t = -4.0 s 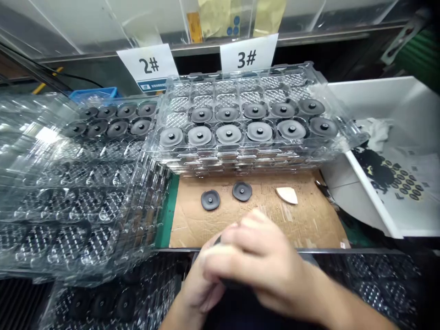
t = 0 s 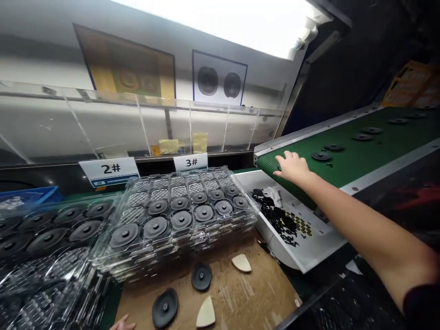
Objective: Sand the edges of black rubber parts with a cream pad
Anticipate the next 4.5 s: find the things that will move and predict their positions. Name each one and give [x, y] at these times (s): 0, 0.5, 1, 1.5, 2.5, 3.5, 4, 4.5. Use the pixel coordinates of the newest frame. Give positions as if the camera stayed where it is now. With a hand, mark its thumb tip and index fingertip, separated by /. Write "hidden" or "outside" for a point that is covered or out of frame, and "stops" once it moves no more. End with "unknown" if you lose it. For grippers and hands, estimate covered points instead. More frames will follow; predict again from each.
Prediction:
black round rubber part: hidden [292, 126] hidden outside outside [176, 326] [194, 315] [200, 328]
cream wedge-shaped sanding pad: [206, 313] [206, 313] [206, 313] [205, 313] [204, 313] outside [203, 296] [193, 292]
right hand: [274, 170]/[276, 161] [281, 137]/[298, 107] unknown

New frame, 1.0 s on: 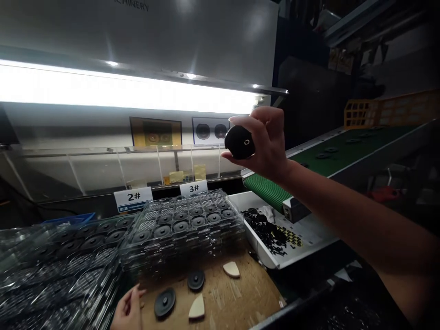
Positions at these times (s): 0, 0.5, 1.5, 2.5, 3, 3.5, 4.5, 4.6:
black round rubber part: [240, 142] [202, 296] [157, 316] [170, 286] [181, 270] [183, 272] [174, 288] [173, 287]
cream wedge-shaped sanding pad: [197, 307] [196, 307] [195, 306] [167, 282] [188, 262] [181, 258] [200, 308] [197, 313]
left hand: [144, 279]/[142, 279] outside [144, 319]/[151, 310] [171, 283]/[174, 276] [176, 269]/[183, 264] [176, 273]/[187, 267] [164, 287]/[171, 280] [165, 287]/[171, 280]
right hand: [223, 153]/[233, 120] [188, 329]/[184, 314] [201, 304]/[191, 299] [173, 274]/[163, 275] [189, 264]/[181, 265] [191, 254]/[182, 256] [197, 303]/[193, 302] [194, 303]/[190, 307]

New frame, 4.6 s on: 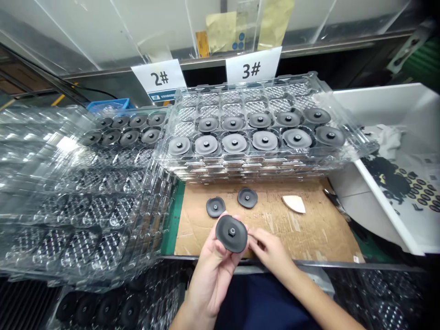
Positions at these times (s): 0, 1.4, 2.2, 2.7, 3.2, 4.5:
black round rubber part: [231, 234] [235, 241] [239, 238] [240, 251] [238, 251] hidden
cream wedge-shaped sanding pad: [252, 240] [254, 246] [259, 227] [257, 271] [260, 217] [223, 246]
left hand: [221, 237]/[225, 215] [231, 250]/[224, 218] [229, 245]/[227, 215] [243, 264]/[236, 221] [235, 255]/[235, 221] unknown
right hand: [251, 235]/[245, 232] [265, 261]/[248, 249] [265, 236]/[252, 219] [263, 267]/[245, 261] [266, 218]/[253, 210] [250, 253]/[227, 252]

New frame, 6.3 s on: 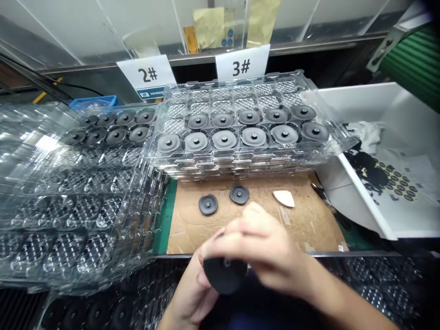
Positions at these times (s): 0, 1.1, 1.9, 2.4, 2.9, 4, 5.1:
black round rubber part: [225, 266] [217, 258] [210, 240] [231, 249] [222, 262] [207, 247] [203, 237]
cream wedge-shaped sanding pad: hidden [200, 240] [216, 269] [243, 235] hidden [232, 226] [233, 252]
left hand: [220, 261]/[225, 232] [203, 262]/[215, 231] [208, 248]/[206, 219] [218, 259]/[219, 219] [216, 258]/[222, 230] [188, 252]/[209, 227] [203, 254]/[199, 218]
right hand: [236, 252]/[214, 253] [223, 242]/[204, 244] [222, 273]/[200, 266] [255, 243]/[237, 234] [227, 248]/[205, 252] [248, 227]/[238, 216] [238, 250]/[226, 250]

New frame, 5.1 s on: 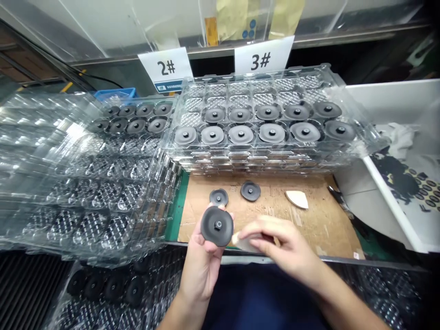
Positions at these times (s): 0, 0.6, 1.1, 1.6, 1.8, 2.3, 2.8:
black round rubber part: [217, 225] [219, 233] [237, 246] [243, 255] [238, 249] [260, 240] [264, 258]
cream wedge-shaped sanding pad: [246, 242] [225, 253] [240, 225] [235, 224] [251, 220] [248, 216] [248, 216]
left hand: [218, 241]/[213, 207] [219, 239]/[217, 211] [229, 254]/[234, 218] [236, 260]/[244, 226] [219, 258]/[240, 220] [266, 264]/[229, 203] [276, 289]/[243, 206]
right hand: [251, 241]/[239, 240] [224, 245]/[208, 244] [257, 248]/[238, 242] [263, 232]/[243, 231] [256, 215]/[248, 213] [285, 226]/[279, 223] [282, 271]/[276, 262]

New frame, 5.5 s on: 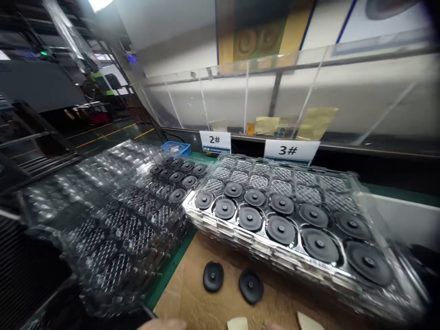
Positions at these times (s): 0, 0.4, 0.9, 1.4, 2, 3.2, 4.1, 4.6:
black round rubber part: hidden hidden hidden outside outside [193, 320] outside outside
cream wedge-shaped sanding pad: [238, 324] [238, 324] [238, 324] [238, 324] [238, 324] [193, 329] [198, 322] outside

